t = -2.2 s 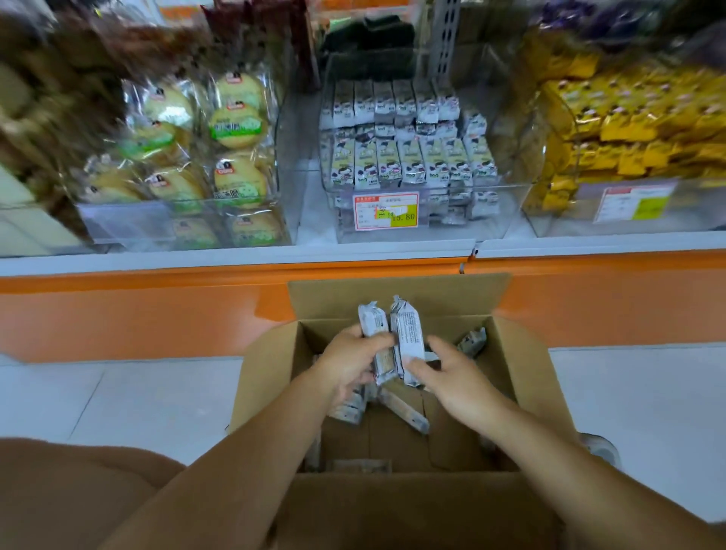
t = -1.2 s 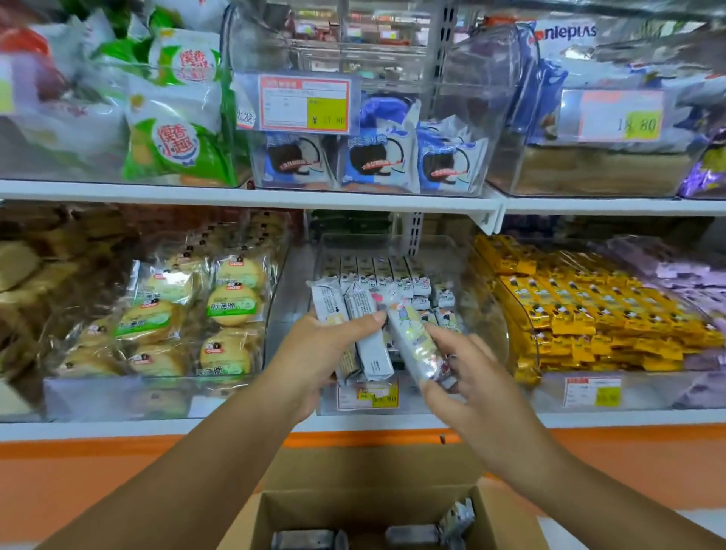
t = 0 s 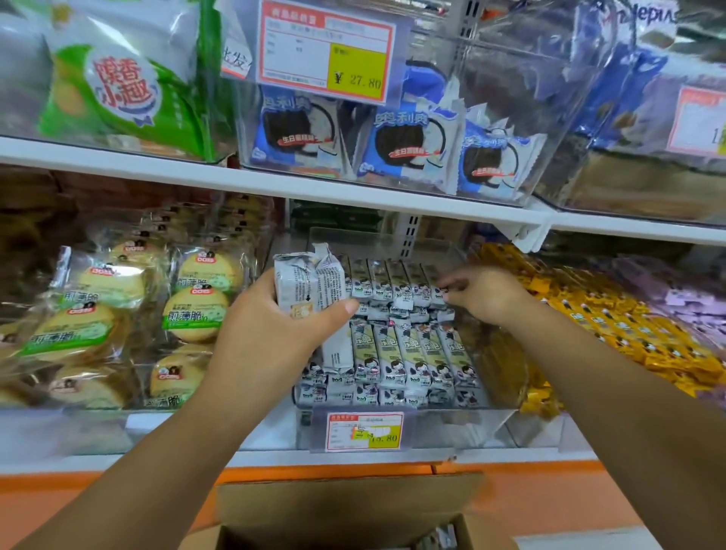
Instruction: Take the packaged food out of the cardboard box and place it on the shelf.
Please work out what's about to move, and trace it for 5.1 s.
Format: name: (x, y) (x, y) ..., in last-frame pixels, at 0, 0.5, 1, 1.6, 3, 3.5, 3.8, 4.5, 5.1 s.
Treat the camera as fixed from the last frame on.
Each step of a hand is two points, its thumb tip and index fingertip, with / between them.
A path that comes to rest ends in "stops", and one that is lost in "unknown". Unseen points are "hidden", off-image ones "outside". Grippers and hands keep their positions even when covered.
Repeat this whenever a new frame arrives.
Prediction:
small white snack packet: (332, 306) (385, 362) (392, 399) (350, 342) (319, 328) stops
small white snack packet: (297, 293) (333, 340) (292, 363) (250, 338) (421, 394) (370, 330) (344, 333) stops
left hand: (353, 299)/(332, 292) (412, 356)/(393, 342) (368, 380)/(360, 369) (310, 364)/(282, 339) (379, 385)/(397, 372) (316, 363)/(300, 324) (304, 364)/(318, 330) outside outside
right hand: (445, 291)/(435, 280) (387, 450)/(405, 384) (401, 454)/(401, 382) (354, 364)/(349, 336) (462, 439)/(442, 385) (378, 339)/(380, 313) (343, 363)/(344, 321) outside outside

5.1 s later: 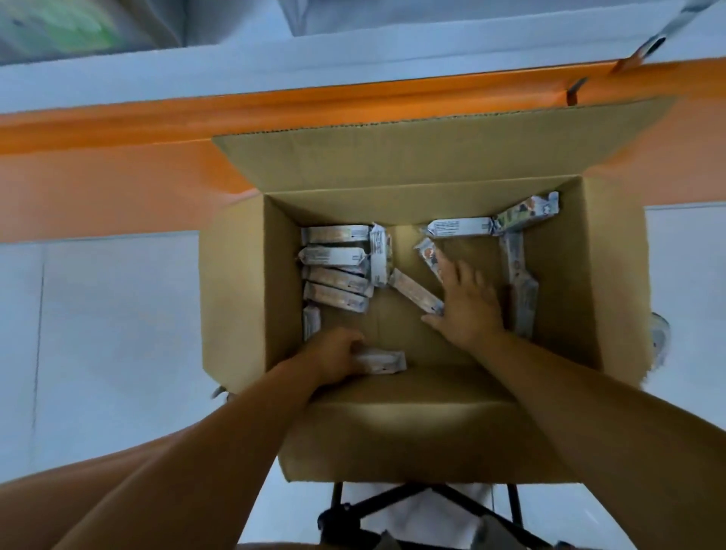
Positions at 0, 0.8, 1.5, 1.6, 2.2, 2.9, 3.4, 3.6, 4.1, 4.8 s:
small white snack packet: (432, 256) (445, 277) hidden hidden outside hidden hidden hidden outside outside
small white snack packet: (415, 293) (409, 252) outside hidden outside outside outside outside outside outside
small white snack packet: hidden (376, 250) outside outside outside outside outside outside outside outside
left hand: (368, 366)/(366, 347) (426, 280)/(434, 265) unknown
right hand: (423, 314)/(443, 247) (404, 314)/(431, 264) unknown

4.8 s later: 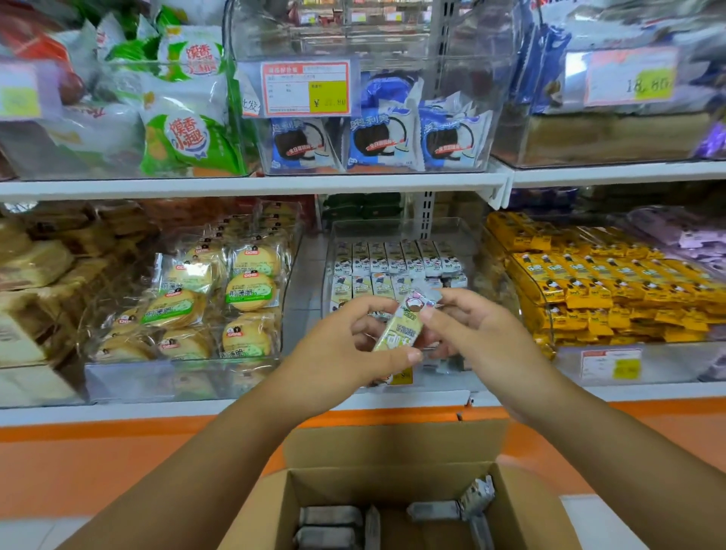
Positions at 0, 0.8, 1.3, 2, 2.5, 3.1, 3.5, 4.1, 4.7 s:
small white snack packet: (404, 327) (445, 298) (427, 297) stops
small white snack packet: (372, 527) (372, 527) (372, 527) (372, 527) (368, 522) (343, 526) (359, 539) (415, 521) (463, 421)
small white snack packet: hidden hidden hidden (330, 530) (344, 549) (322, 547) outside (384, 508) (406, 398)
small white snack packet: hidden hidden hidden hidden hidden outside outside (361, 517) (377, 393)
left hand: (416, 353)/(407, 309) (347, 310)/(320, 272) (335, 333)/(328, 294) outside/(324, 537) outside/(328, 522) outside outside (402, 515)/(400, 498) (431, 389)/(428, 374)
right hand: (421, 309)/(414, 295) (460, 303)/(460, 277) (417, 318)/(428, 288) outside/(403, 545) outside/(368, 543) outside/(353, 536) outside (426, 523)/(409, 489) (450, 463)/(453, 393)

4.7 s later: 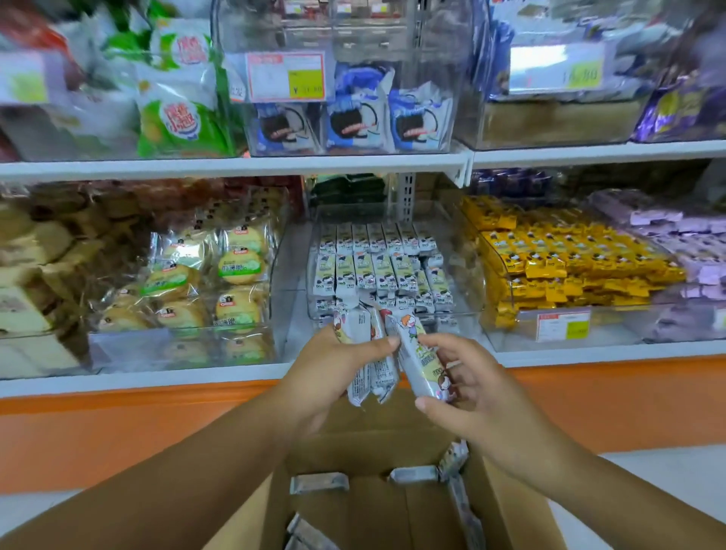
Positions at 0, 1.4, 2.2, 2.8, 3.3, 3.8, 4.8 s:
small white snack packet: (421, 356) (422, 270) stops
small white snack packet: (381, 354) (399, 287) (452, 280) (439, 267) stops
small white snack packet: (354, 346) (364, 303) (352, 298) (353, 287) (360, 294) (367, 293) (355, 228)
left hand: (400, 340)/(398, 329) (399, 292)/(404, 288) (382, 284)/(376, 267) (373, 295)/(366, 271) (376, 301)/(368, 274) (363, 279)/(365, 273) (318, 263)/(299, 232)
right hand: (414, 398)/(415, 339) (421, 306)/(415, 277) (458, 302)/(455, 282) (427, 272)/(435, 258) (421, 288)/(416, 263) (375, 335)/(380, 300) (357, 236)/(361, 215)

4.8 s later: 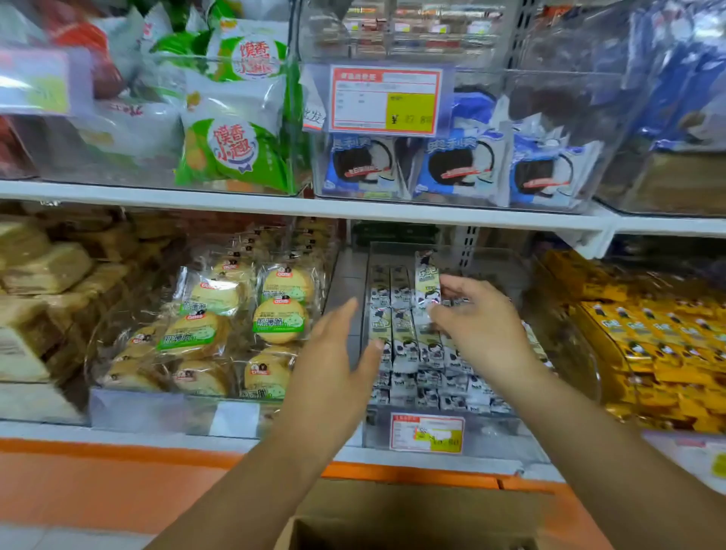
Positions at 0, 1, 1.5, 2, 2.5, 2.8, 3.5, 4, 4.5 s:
small white snack packet: (427, 288) (380, 269) stops
small white snack packet: outside outside outside outside outside outside outside (481, 509) (424, 286)
small white snack packet: hidden outside outside outside outside outside outside (415, 518) (347, 342)
small white snack packet: hidden outside outside outside outside outside outside outside (316, 313)
left hand: (380, 335)/(357, 287) (362, 466)/(340, 414) outside outside outside outside outside (472, 473)/(401, 394) (363, 298)/(305, 263)
right hand: (428, 299)/(433, 271) (469, 369)/(457, 352) outside outside outside outside outside outside/(479, 459) (418, 290)/(424, 267)

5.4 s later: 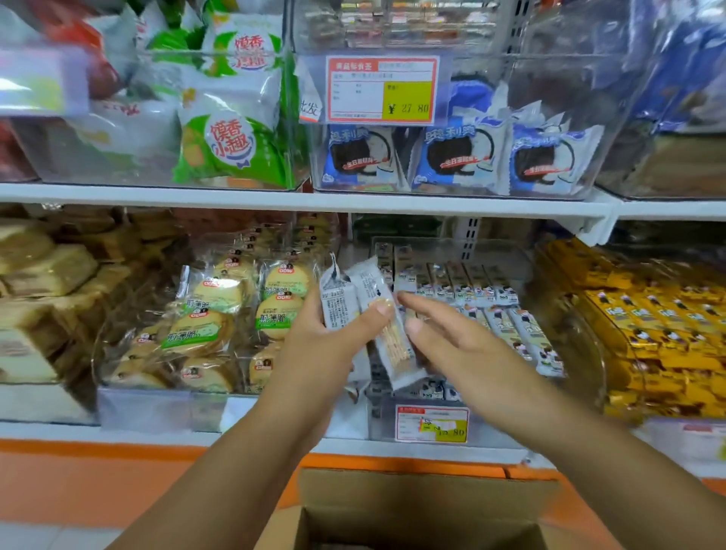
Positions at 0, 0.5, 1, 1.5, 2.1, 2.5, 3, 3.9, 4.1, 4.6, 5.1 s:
small white snack packet: (386, 323) (449, 373) (442, 364) (431, 326) (436, 272) (426, 270) stops
small white snack packet: (340, 318) (366, 355) (356, 343) (374, 341) (353, 304) (341, 300) (380, 324) (464, 371) (462, 366) (463, 350) (460, 272)
left hand: (405, 303)/(374, 277) (415, 342)/(401, 325) (402, 340)/(398, 317) (419, 352)/(405, 338) (384, 308)/(371, 297) (357, 313)/(351, 292) (405, 320)/(380, 297) (440, 331)/(424, 317) (427, 339)/(422, 329) (457, 374)/(459, 343) (393, 331)/(362, 283)
right hand: (405, 313)/(387, 284) (469, 404)/(463, 361) (456, 402)/(458, 351) (454, 318)/(464, 290) (442, 260)/(446, 258) (426, 270)/(426, 252) (423, 316)/(419, 305) (483, 425)/(481, 369) (487, 410)/(488, 367) (468, 358)/(486, 296) (459, 269)/(463, 261)

